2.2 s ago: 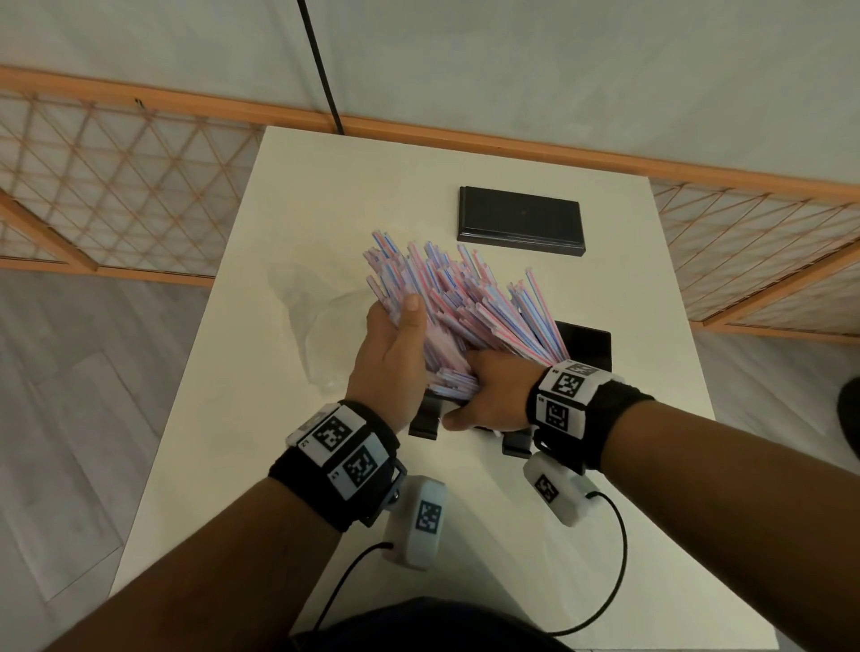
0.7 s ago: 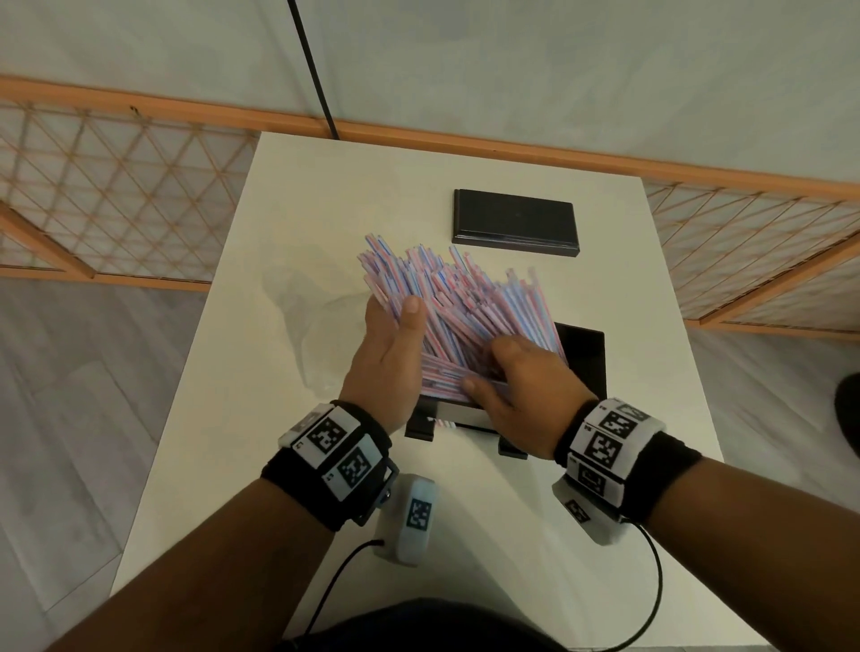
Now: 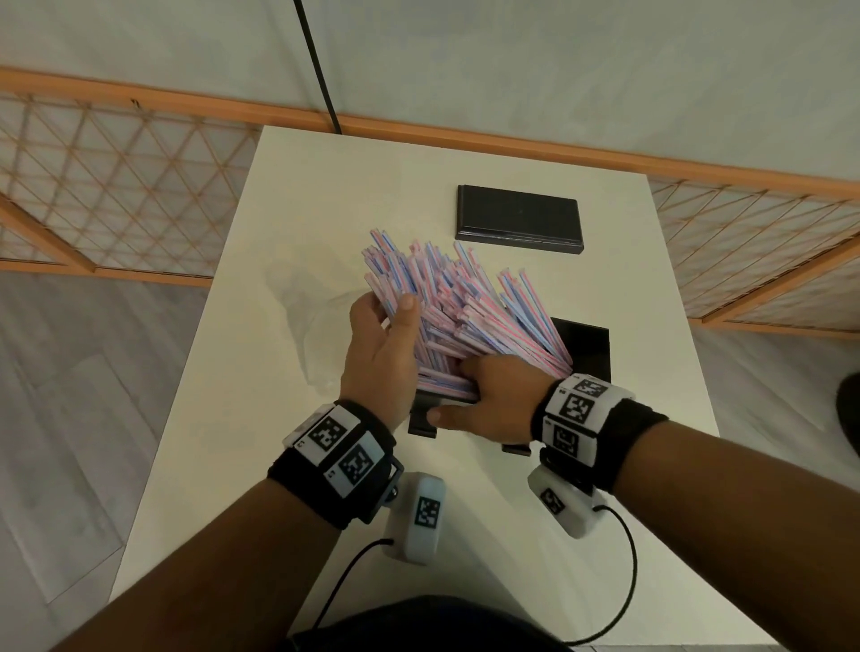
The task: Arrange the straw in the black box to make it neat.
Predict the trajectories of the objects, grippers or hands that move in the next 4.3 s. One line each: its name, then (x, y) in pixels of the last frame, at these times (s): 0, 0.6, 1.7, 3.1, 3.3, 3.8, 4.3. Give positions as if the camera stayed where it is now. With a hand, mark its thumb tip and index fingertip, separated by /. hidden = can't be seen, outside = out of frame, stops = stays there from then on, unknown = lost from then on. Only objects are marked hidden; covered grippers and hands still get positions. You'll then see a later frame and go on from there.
left hand: (404, 297)/(396, 301) (429, 296)/(410, 288) (423, 287)/(390, 273) (418, 302)/(399, 334) (415, 305)/(403, 342) (426, 304)/(422, 322) (380, 280)/(383, 280)
right hand: (427, 413)/(465, 403) (422, 418)/(443, 392) (392, 412)/(419, 357) (481, 402)/(514, 388) (479, 410)/(493, 392) (480, 394)/(499, 383) (452, 393)/(467, 386)

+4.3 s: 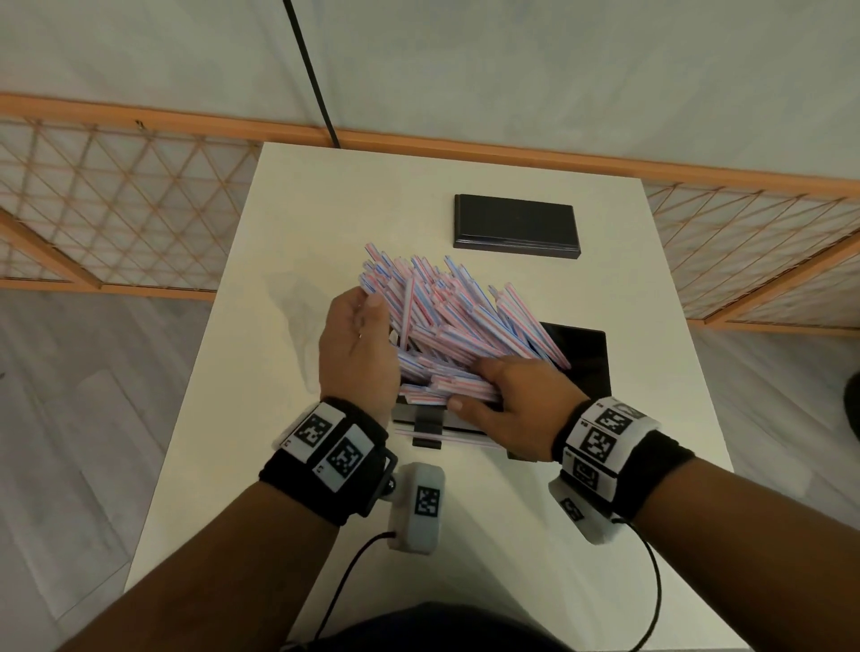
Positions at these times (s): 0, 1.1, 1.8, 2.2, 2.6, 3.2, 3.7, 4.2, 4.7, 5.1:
left hand: (378, 289)/(382, 289) (363, 289)/(348, 274) (395, 306)/(385, 352) (386, 297)/(378, 351) (370, 274)/(378, 294) (416, 300)/(362, 301) (417, 304)/(409, 310) (396, 304)/(405, 327) (393, 306)/(397, 318) (387, 309)/(382, 333)
right hand: (451, 399)/(467, 392) (406, 406)/(434, 384) (481, 411)/(506, 404) (459, 420)/(476, 401) (435, 408)/(452, 387) (469, 401)/(501, 387) (475, 412)/(519, 424) (469, 401)/(471, 385) (486, 412)/(531, 416) (485, 405)/(502, 384)

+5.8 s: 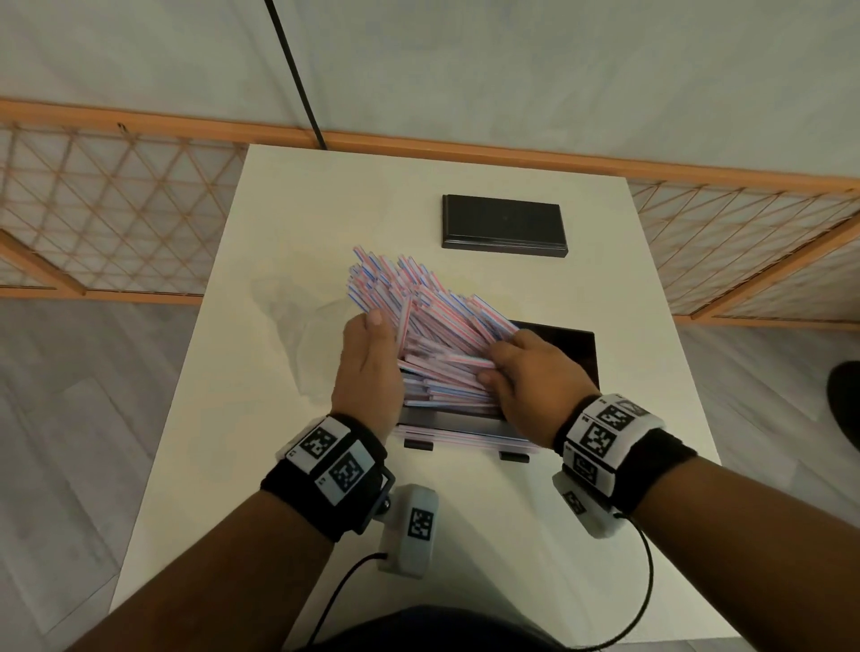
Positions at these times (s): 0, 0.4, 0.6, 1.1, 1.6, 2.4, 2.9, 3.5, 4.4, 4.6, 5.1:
bundle of pink and blue straws: (434, 336) (435, 336) (436, 327) (439, 336) (439, 341) (468, 341) (436, 338) (425, 324) (434, 339) (440, 337) (442, 337)
left hand: (376, 310)/(394, 323) (359, 287)/(383, 301) (452, 336)/(404, 320) (390, 309)/(395, 318) (389, 265)/(378, 298) (462, 306)/(461, 333) (380, 269)/(351, 292) (384, 276)/(376, 283) (385, 302)/(383, 314) (394, 302)/(379, 309) (383, 297)/(377, 304)
right hand: (480, 375)/(488, 374) (476, 396)/(506, 376) (457, 412)/(477, 386) (450, 396)/(482, 377) (456, 399)/(486, 382) (500, 384)/(501, 353) (491, 362)/(505, 363) (451, 352)/(452, 334) (457, 378)/(476, 384) (443, 405)/(473, 377) (442, 412)/(475, 395)

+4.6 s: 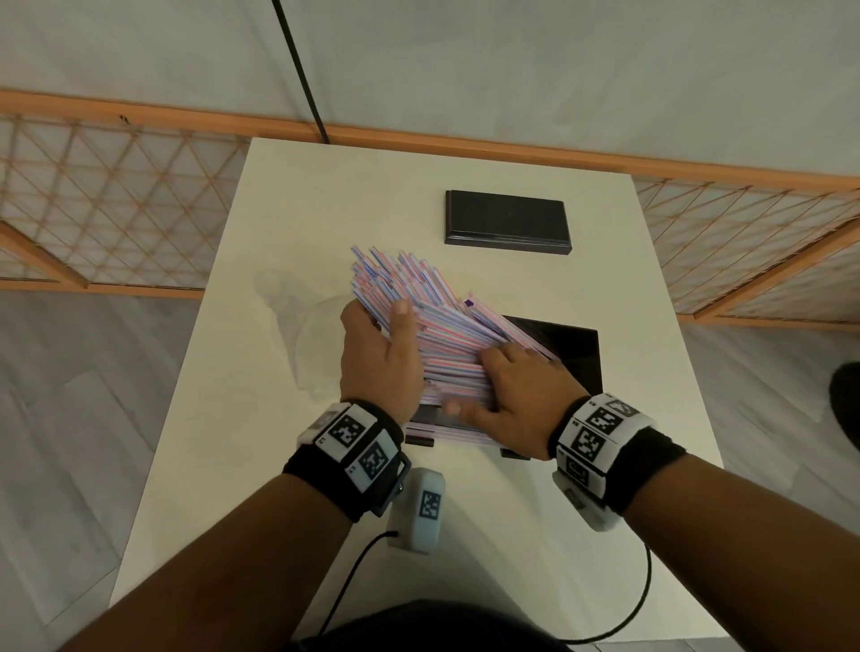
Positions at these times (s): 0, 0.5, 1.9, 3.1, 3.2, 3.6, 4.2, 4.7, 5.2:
few loose pink striped straws: (461, 436) (461, 436) (461, 436) (476, 444) (475, 443) (473, 448) (484, 384) (507, 378) hidden
left hand: (396, 298)/(381, 305) (385, 293)/(379, 300) (339, 335)/(381, 348) (394, 421)/(400, 432) (390, 419)/(397, 423) (396, 420)/(381, 420) (375, 378)/(362, 378) (440, 355)/(420, 351) (364, 293)/(376, 296)
right hand: (444, 401)/(475, 374) (444, 408)/(477, 392) (480, 401)/(500, 387) (523, 466)/(519, 467) (526, 462)/(523, 465) (541, 449)/(536, 482) (558, 385)/(556, 385) (568, 393)/(569, 368) (466, 413)/(489, 379)

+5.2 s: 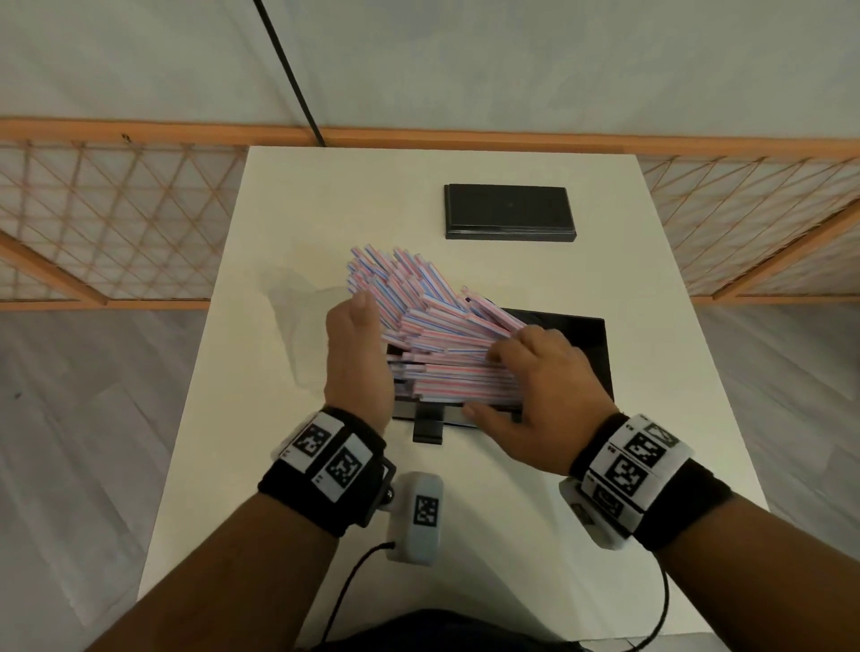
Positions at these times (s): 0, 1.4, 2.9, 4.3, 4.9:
bundle of pink and blue straws: (437, 333) (435, 352) (434, 325) (441, 326) (451, 330)
left hand: (356, 293)/(372, 295) (403, 178)/(394, 179) (378, 313)/(382, 338) (406, 291)/(410, 281) (368, 275)/(380, 296)
right hand: (468, 409)/(492, 373) (439, 330)/(434, 295) (437, 385)/(463, 363) (430, 383)/(472, 371) (457, 421)/(477, 389)

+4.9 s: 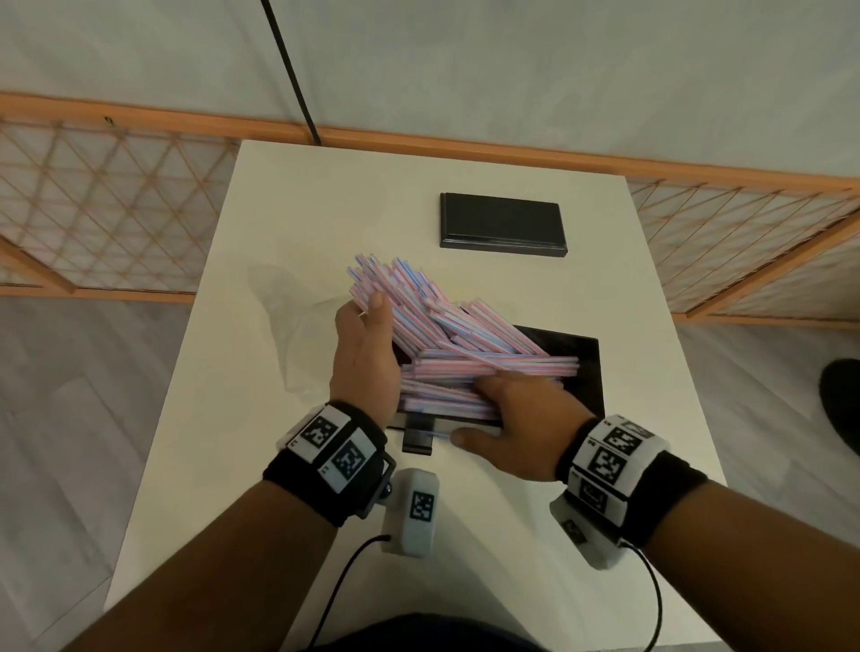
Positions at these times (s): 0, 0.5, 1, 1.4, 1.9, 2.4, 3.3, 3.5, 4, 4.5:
bundle of pink and blue straws: (446, 341) (443, 341) (443, 339) (439, 345) (436, 341) (434, 349) (423, 346) (430, 351) stops
left hand: (371, 285)/(378, 304) (416, 305)/(382, 301) (414, 312)/(381, 304) (418, 338)/(383, 332) (439, 356)/(406, 318) (432, 318)/(401, 289) (392, 292)/(388, 319) (412, 306)/(410, 313) (421, 305)/(406, 358) (423, 306)/(410, 366)
right hand: (453, 435)/(470, 402) (432, 439)/(439, 379) (423, 418)/(429, 357) (463, 409)/(498, 381) (497, 385)/(525, 369) (472, 374)/(476, 336) (453, 385)/(475, 349) (468, 395)/(500, 360) (452, 387)/(466, 353) (454, 394)/(470, 356)

